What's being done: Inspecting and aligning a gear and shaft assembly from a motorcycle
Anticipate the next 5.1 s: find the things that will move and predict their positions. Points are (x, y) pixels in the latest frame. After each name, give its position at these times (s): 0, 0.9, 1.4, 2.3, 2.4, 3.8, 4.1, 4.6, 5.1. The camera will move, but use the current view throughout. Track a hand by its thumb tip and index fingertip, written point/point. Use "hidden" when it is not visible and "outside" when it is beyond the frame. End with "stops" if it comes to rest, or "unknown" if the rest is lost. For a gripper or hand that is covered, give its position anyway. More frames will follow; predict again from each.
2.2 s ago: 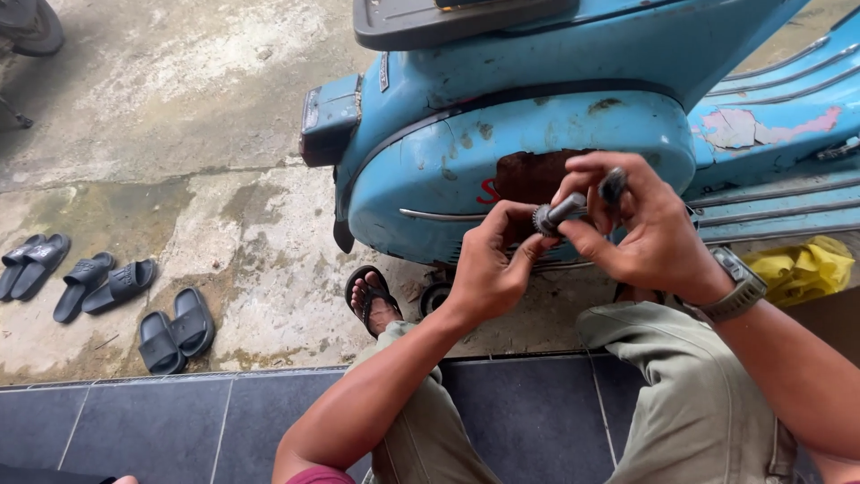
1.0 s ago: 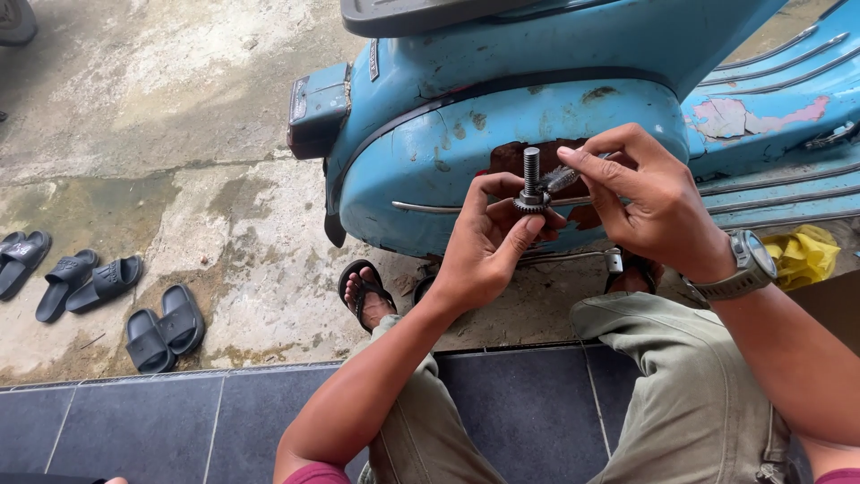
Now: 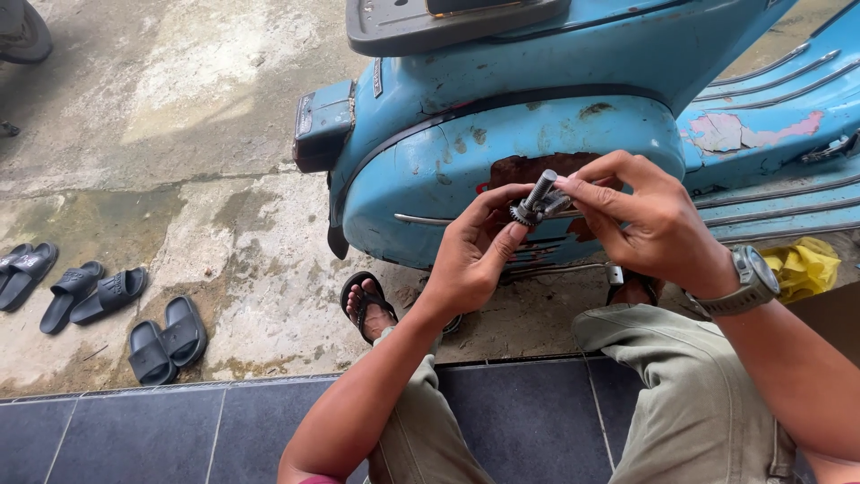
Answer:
threaded metal shaft with gear: (533, 203) (540, 207) (556, 222) (554, 227) (555, 225) (548, 214) (547, 214) (543, 219) (551, 225)
small dirty toothbrush: (559, 202) (593, 203) (604, 220) (598, 241) (596, 239) (606, 227) (597, 236) (584, 220) (590, 244)
left hand: (525, 227)/(530, 188) (523, 229)/(528, 199) (534, 235)/(536, 215) (523, 218)/(537, 208) (526, 222)/(537, 208) (519, 218)/(526, 205) (517, 217)/(525, 200) (518, 220)/(528, 202) (520, 221)/(534, 205)
right hand: (584, 200)/(559, 181) (580, 222)/(577, 194) (556, 235)/(555, 212) (546, 239)/(552, 211) (549, 237)/(552, 210) (555, 214)/(551, 199) (550, 223)/(547, 196) (542, 253)/(546, 203) (536, 243)/(549, 210)

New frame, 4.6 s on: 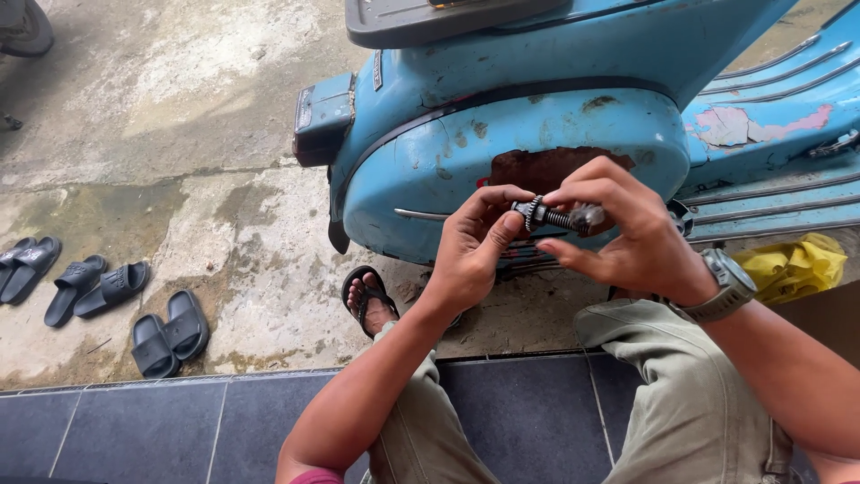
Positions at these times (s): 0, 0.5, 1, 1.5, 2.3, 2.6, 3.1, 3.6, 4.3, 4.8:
threaded metal shaft with gear: (544, 215) (552, 221) (550, 213) (552, 211) (526, 212) (529, 216) (545, 223) (540, 215) stops
small dirty toothbrush: (586, 216) (591, 241) (596, 232) (597, 231) (595, 182) (595, 203) (594, 238) (600, 207) (606, 161) (561, 160)
left hand: (518, 215)/(529, 197) (521, 217)/(535, 201) (515, 210)/(528, 190) (522, 215)/(529, 192) (496, 203)/(518, 189) (498, 206)/(519, 194) (512, 208)/(530, 195) (503, 208)/(519, 190) stops
right hand: (542, 250)/(548, 199) (536, 240)/(550, 206) (541, 225)/(553, 199) (546, 219)/(555, 197) (604, 190)/(565, 174) (578, 217)/(562, 180) (535, 232)/(546, 207) (561, 240)/(575, 184) (587, 181)/(580, 176) (585, 180)/(587, 137)

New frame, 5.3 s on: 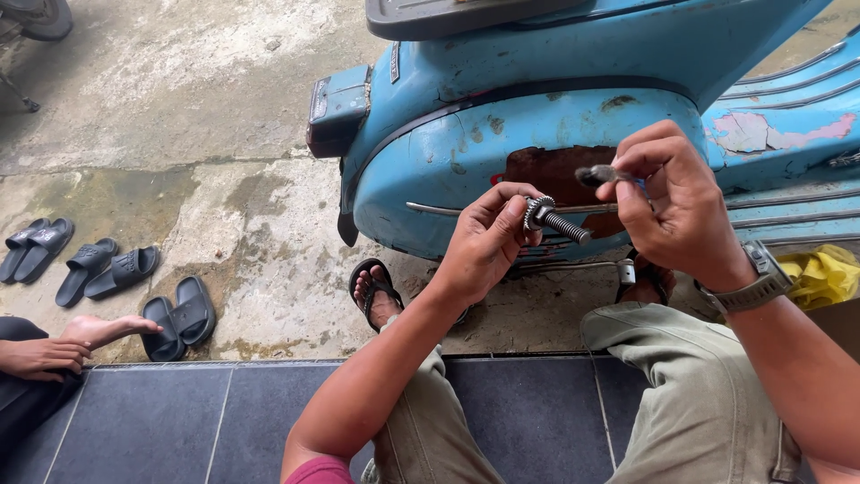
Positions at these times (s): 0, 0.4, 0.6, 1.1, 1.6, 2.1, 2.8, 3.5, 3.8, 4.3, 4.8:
threaded metal shaft with gear: (551, 219) (563, 226) (565, 227) (567, 231) (572, 227) (574, 225) stops
small dirty toothbrush: (605, 176) (618, 249) (620, 250) (617, 260) (623, 254) (625, 253) (630, 249) (625, 247) stops
left hand: (521, 202)/(541, 199) (532, 208)/(550, 210) (535, 210)/(554, 213) (540, 211)/(556, 218) (542, 212)/(558, 225) (540, 218)/(560, 215) (548, 226)/(563, 214) (551, 228)/(565, 215) stops
right hand: (620, 180)/(623, 166) (567, 240)/(566, 208) (565, 237)/(566, 210) (559, 243)/(570, 214) (563, 244)/(572, 211) (568, 239)/(572, 209) (572, 233)/(576, 208) stops

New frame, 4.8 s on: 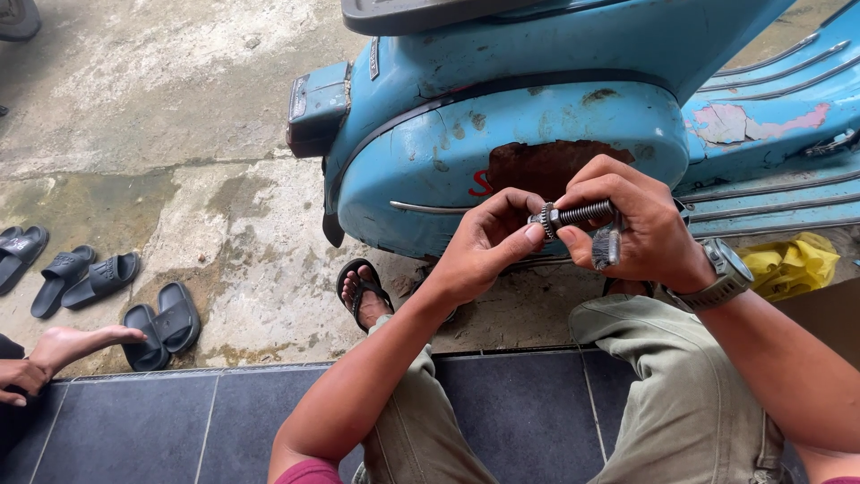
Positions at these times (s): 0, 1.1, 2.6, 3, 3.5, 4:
threaded metal shaft with gear: (563, 218) (546, 197) (532, 183) (537, 188) (535, 185) (529, 186)
small dirty toothbrush: (607, 243) (621, 189) (575, 182) (565, 189) (564, 178) (559, 187)
left hand: (539, 227)/(550, 210) (535, 218)/(541, 194) (524, 208)/(530, 179) (530, 217)/(534, 185) (529, 216)/(535, 176) (528, 216)/(521, 179)
right hand: (558, 227)/(560, 205) (611, 199)/(629, 161) (590, 182)/(589, 169) (577, 191)/(574, 175) (583, 180)/(582, 164) (578, 189)/(574, 176)

